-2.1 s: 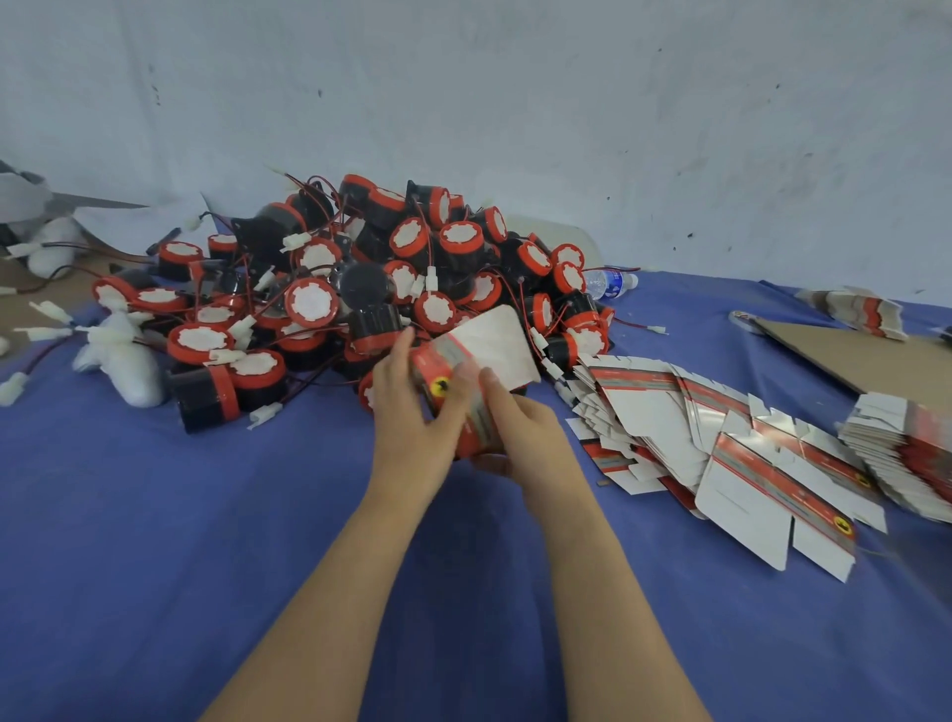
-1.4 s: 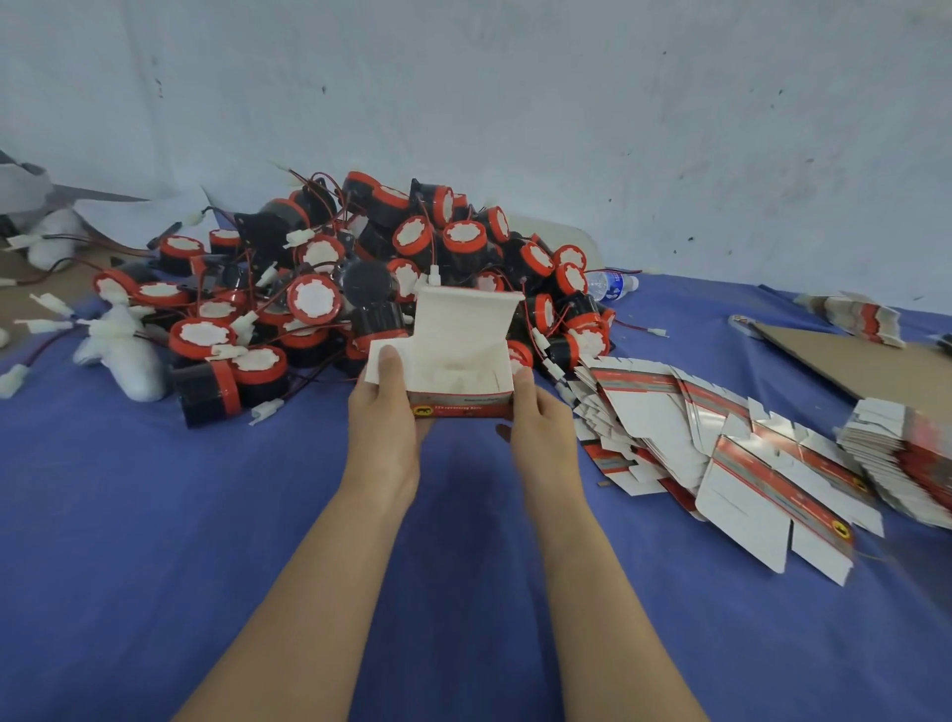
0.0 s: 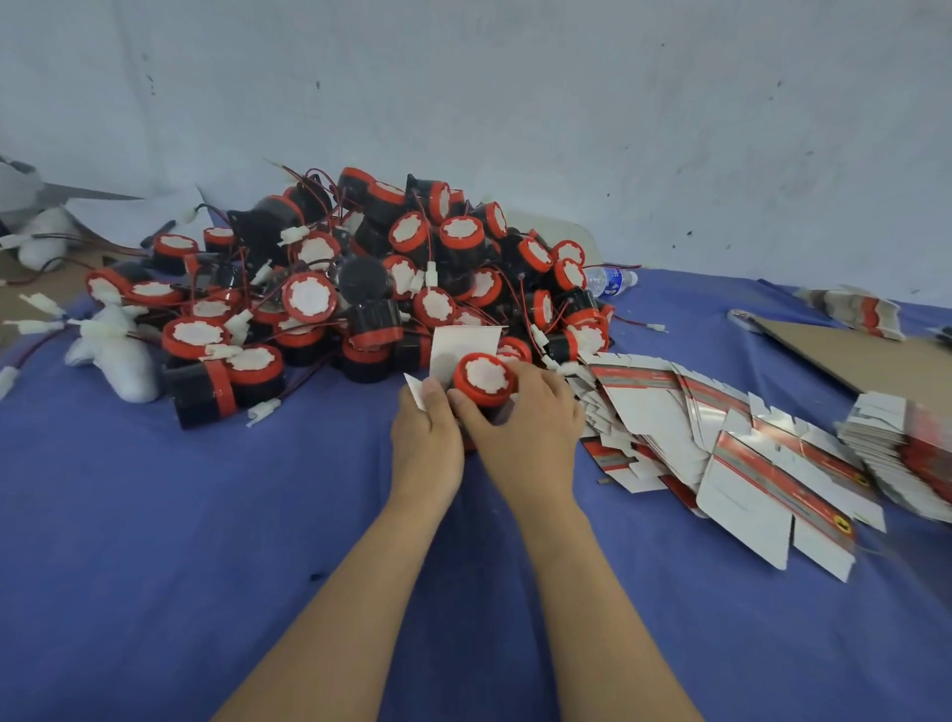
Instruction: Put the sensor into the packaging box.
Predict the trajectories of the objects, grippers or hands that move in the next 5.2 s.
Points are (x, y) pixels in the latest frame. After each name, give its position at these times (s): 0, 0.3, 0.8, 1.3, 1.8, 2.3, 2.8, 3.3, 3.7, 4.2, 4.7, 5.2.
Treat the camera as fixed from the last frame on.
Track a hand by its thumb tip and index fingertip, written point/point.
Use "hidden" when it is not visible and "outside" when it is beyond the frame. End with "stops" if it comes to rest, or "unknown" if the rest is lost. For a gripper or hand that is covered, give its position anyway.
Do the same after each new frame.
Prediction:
red and white packaging box: (461, 390) (460, 397) (466, 410) (482, 421) (469, 408) (470, 407) (469, 409) (470, 409) (470, 412) (469, 404) (477, 424) (477, 419)
black and red wired sensor: (483, 383) (478, 391) (456, 413) (461, 422) (451, 414) (455, 412) (454, 416) (455, 417) (454, 418) hidden hidden hidden
left hand: (427, 373)/(445, 379) (434, 371)/(451, 389) (470, 392)/(446, 389) (473, 409)/(453, 387) (459, 403)/(432, 386) (459, 403)/(430, 384) (461, 405)/(430, 389) (458, 404)/(422, 384) (457, 405)/(421, 387) (476, 388)/(452, 382) (432, 399)/(468, 393) (456, 401)/(463, 374)
right hand: (452, 384)/(503, 361) (459, 385)/(499, 375) (489, 402)/(471, 422) (567, 322)/(574, 318) (504, 371)/(506, 372) (505, 380)/(494, 354) (477, 393)/(475, 394) (492, 398)/(471, 408) (499, 406)/(482, 403) (492, 399)/(494, 385) (498, 422)/(495, 352) (501, 401)/(492, 376)

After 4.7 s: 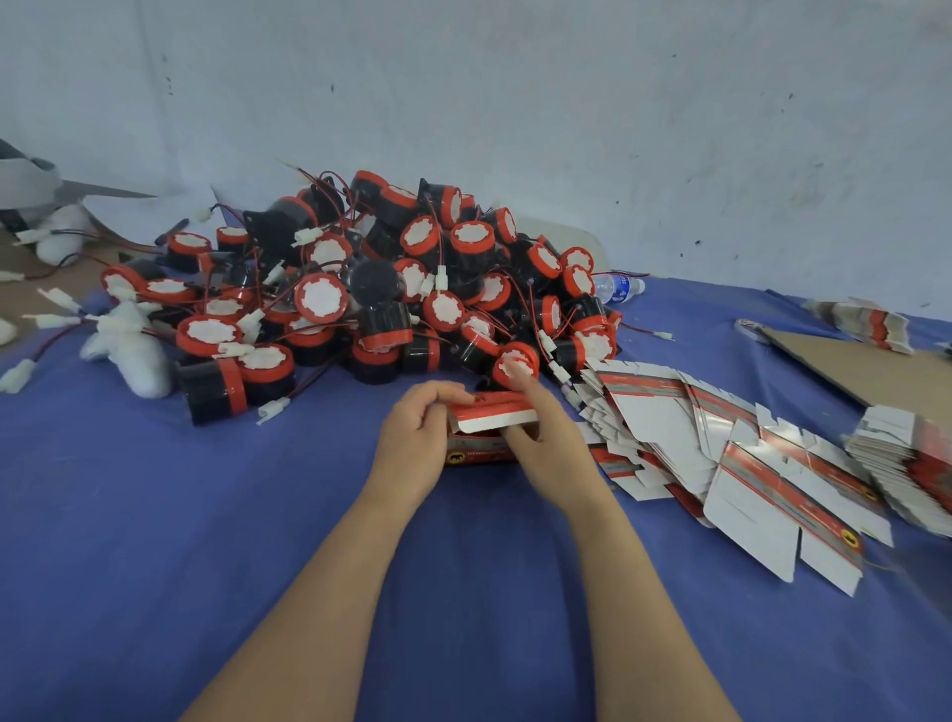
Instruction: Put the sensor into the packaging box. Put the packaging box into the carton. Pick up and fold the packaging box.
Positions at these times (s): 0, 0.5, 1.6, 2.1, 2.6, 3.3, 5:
red and white packaging box: (485, 427) (485, 422) (736, 388) hidden hidden hidden hidden
red and white packaging box: (782, 511) (782, 511) (782, 511) (782, 511) (766, 499) (643, 356) (474, 350)
left hand: (441, 402)/(476, 397) (465, 405)/(472, 378) (689, 357)/(679, 329) unknown
right hand: (505, 426)/(504, 356) (509, 406)/(501, 380) (801, 390)/(804, 389) unknown

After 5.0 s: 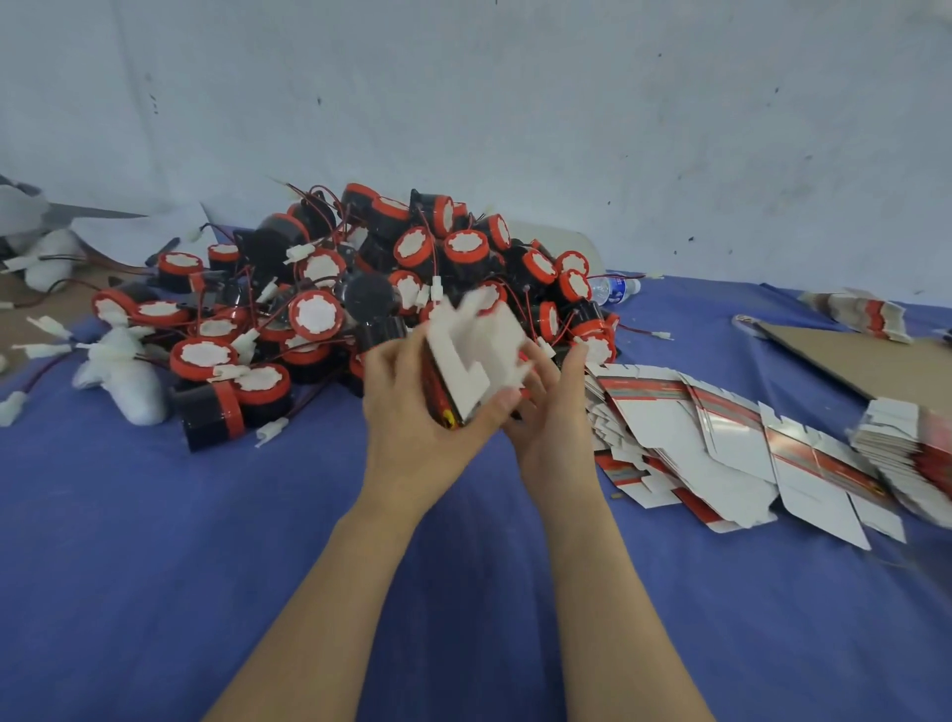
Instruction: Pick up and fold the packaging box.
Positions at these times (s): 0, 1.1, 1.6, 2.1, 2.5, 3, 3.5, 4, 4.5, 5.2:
red and white packaging box: (473, 362) (463, 382) (479, 400) (456, 401) (469, 391) (480, 415) (482, 426) (492, 433) (489, 430) (475, 464)
left hand: (521, 395)/(438, 321) (481, 366)/(407, 313) (451, 354)/(460, 335) (423, 325)/(431, 353) (461, 355)/(432, 324) (497, 386)/(474, 358) (500, 376)/(482, 360) (513, 382)/(499, 365) (497, 382)/(483, 368) (472, 360)/(447, 350)
right hand: (560, 327)/(514, 324) (526, 340)/(490, 338) (515, 369)/(517, 339) (498, 369)/(486, 323) (497, 371)/(487, 349) (509, 362)/(484, 369) (510, 360)/(476, 384) (526, 364)/(487, 379) (514, 384)/(490, 364) (488, 392)/(474, 379)

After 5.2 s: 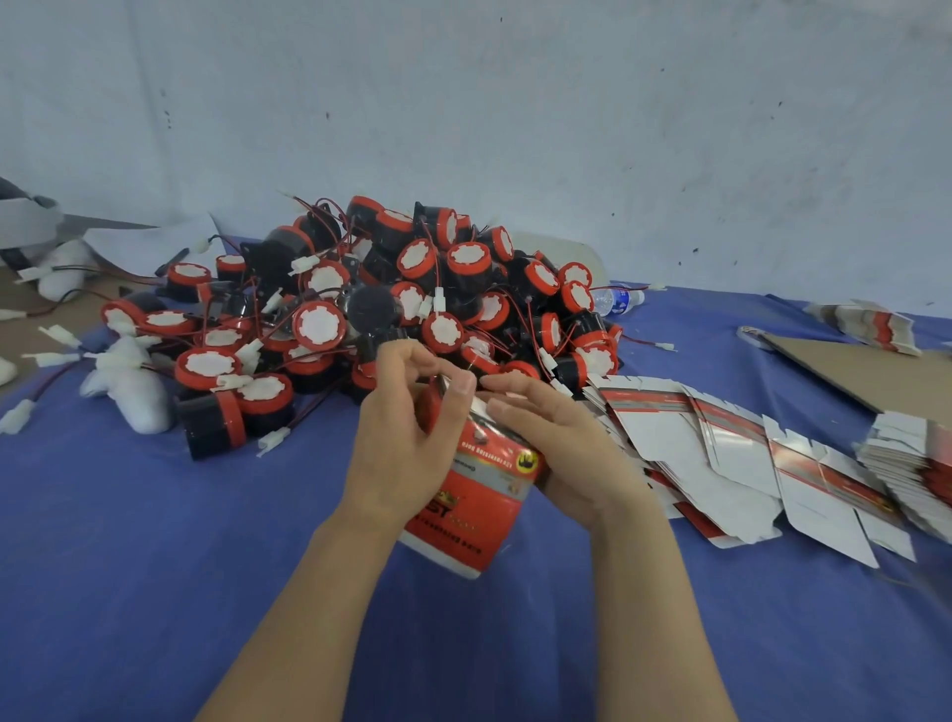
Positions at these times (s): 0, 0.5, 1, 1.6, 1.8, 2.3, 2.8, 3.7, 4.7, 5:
red and white packaging box: (473, 476) (466, 391) (456, 417) (455, 417) (450, 410) (481, 418) (474, 392) (484, 392) (470, 388) (466, 392)
left hand: (470, 372)/(446, 362) (465, 355)/(442, 346) (414, 368)/(438, 351) (399, 365)/(429, 348) (398, 357)/(425, 340) (426, 353)/(452, 366) (450, 360)/(416, 345) (476, 364)/(455, 357) (451, 375)/(433, 336) (417, 367)/(418, 390)
right hand: (487, 404)/(474, 391) (467, 377)/(475, 348) (450, 400)/(453, 375) (442, 404)/(441, 367) (454, 383)/(438, 355) (471, 403)/(462, 378) (452, 428)/(423, 416) (480, 402)/(470, 398) (486, 377)/(464, 402) (532, 372)/(510, 424)

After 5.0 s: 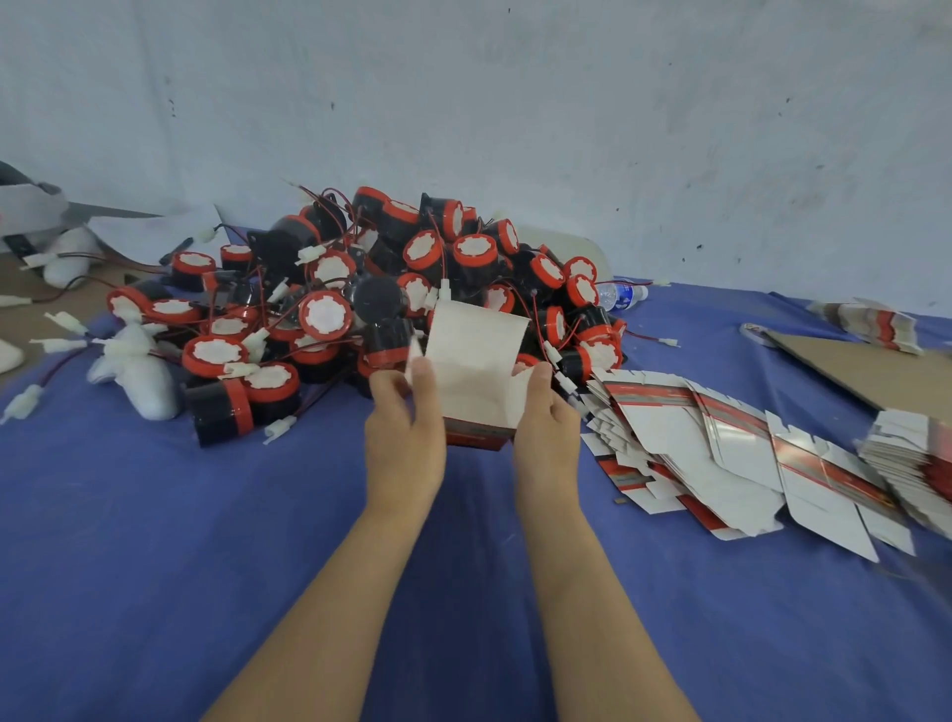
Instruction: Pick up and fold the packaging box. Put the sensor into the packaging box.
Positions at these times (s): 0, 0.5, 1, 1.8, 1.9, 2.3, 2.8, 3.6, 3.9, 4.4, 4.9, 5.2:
red and white packaging box: (473, 383) (467, 379) (398, 364) (473, 410) (472, 412) (478, 424) (479, 421) (468, 406) (460, 405) (475, 403) (471, 394) (484, 403)
black and red wired sensor: (525, 368) (525, 368) (506, 401) (507, 391) (491, 399) (481, 413) (472, 429) (459, 413) (444, 412) (461, 410) (458, 403) (475, 411)
left hand: (425, 357)/(425, 380) (420, 365)/(434, 354) (340, 355)/(345, 355) (442, 381)/(449, 386) (446, 380)/(463, 387) (447, 394)/(469, 430) (487, 410)/(473, 403) (462, 396)/(432, 378) (436, 392)/(433, 382) (454, 390)/(447, 371) (456, 382)/(447, 371) (467, 393)/(451, 373)
right hand: (539, 364)/(516, 415) (522, 383)/(503, 367) (488, 403)/(522, 372) (480, 363)/(518, 379) (464, 366)/(505, 393) (485, 365)/(492, 413) (501, 408)/(502, 436) (557, 342)/(549, 333) (521, 374)/(529, 321) (523, 373)/(519, 376) (489, 388)/(492, 413) (510, 393)/(508, 406)

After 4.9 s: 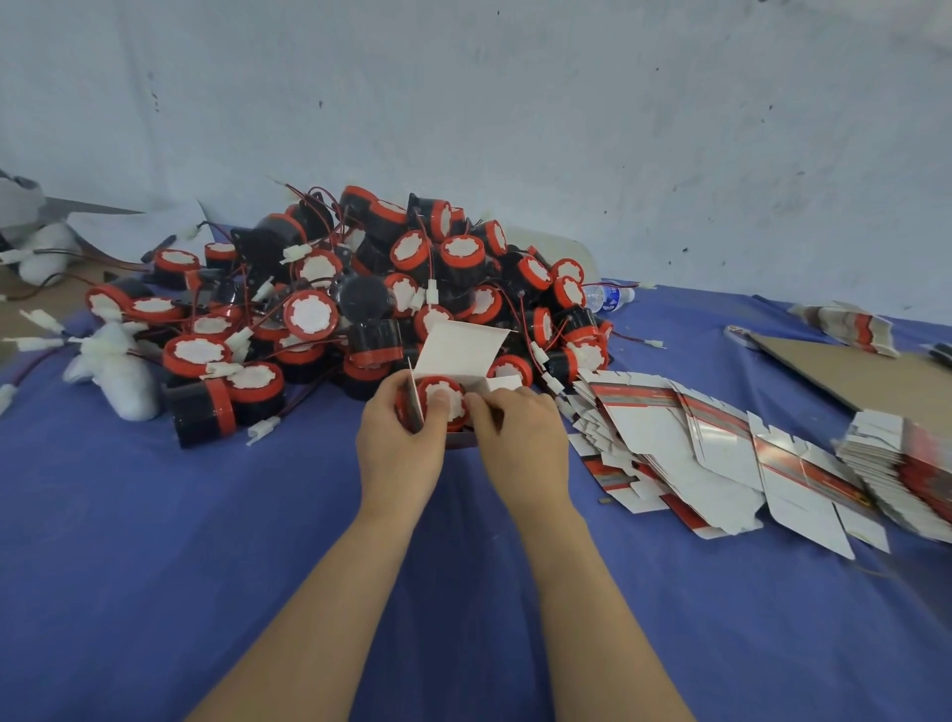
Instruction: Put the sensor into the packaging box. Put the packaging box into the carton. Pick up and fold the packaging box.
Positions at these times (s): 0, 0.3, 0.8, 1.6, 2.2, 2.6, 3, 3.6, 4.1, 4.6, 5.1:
red and white packaging box: (457, 395) (470, 403) (484, 424) (463, 429) (469, 428) (467, 428) (467, 424) outside hidden hidden hidden
black and red wired sensor: (442, 403) (460, 411) (470, 430) hidden hidden hidden hidden hidden hidden hidden hidden
red and white packaging box: (812, 484) (812, 484) (812, 484) (812, 484) (812, 484) (812, 484) (812, 484) (812, 484) (812, 484) (814, 482) (796, 427)
left hand: (442, 383)/(433, 371) (453, 394)/(437, 373) (469, 417)/(460, 400) (430, 414)/(441, 383) (439, 412)/(452, 384) (433, 416)/(457, 389) (437, 413)/(411, 379) outside unknown
right hand: (475, 389)/(478, 413) (496, 394)/(495, 406) (503, 420)/(538, 413) (484, 418)/(497, 353) (486, 412)/(481, 386) (493, 406)/(482, 385) (497, 413)/(498, 391) outside unknown

